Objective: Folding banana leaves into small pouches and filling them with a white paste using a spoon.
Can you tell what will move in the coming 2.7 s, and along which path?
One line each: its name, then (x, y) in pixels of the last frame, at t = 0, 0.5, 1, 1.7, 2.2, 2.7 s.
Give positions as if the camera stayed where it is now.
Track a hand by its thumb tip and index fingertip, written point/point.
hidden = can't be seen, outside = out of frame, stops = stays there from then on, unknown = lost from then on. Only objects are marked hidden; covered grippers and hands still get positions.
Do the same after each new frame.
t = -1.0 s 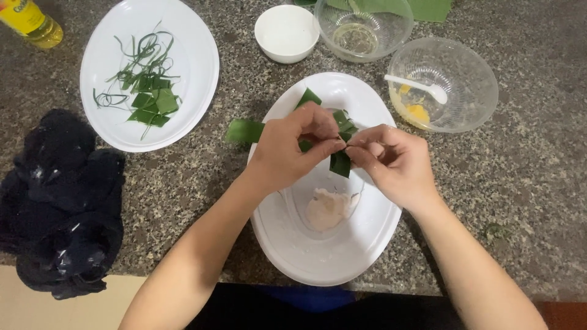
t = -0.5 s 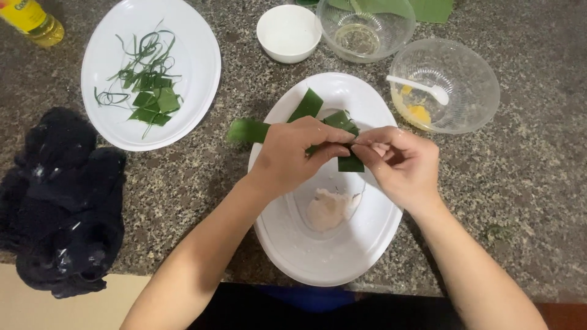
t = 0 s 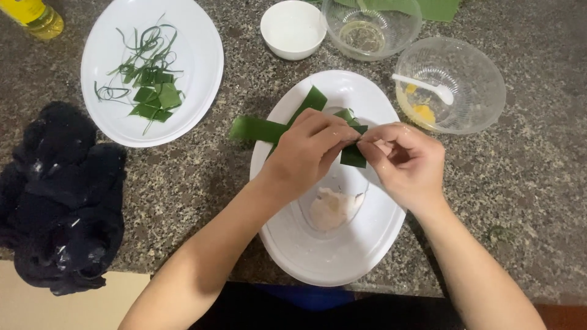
folded green banana leaf piece: (354, 148) (358, 151) (362, 158) (362, 143) (358, 137) (336, 127)
left hand: (347, 138)/(353, 134) (352, 142)/(352, 139) (360, 158)/(362, 149) (352, 137)/(352, 137) (347, 132)/(345, 129) (331, 119)/(312, 111)
right hand: (361, 140)/(364, 136) (365, 140)/(368, 139) (369, 142)/(370, 142) (379, 143)/(379, 147) (373, 143)/(376, 146) (389, 123)/(397, 114)

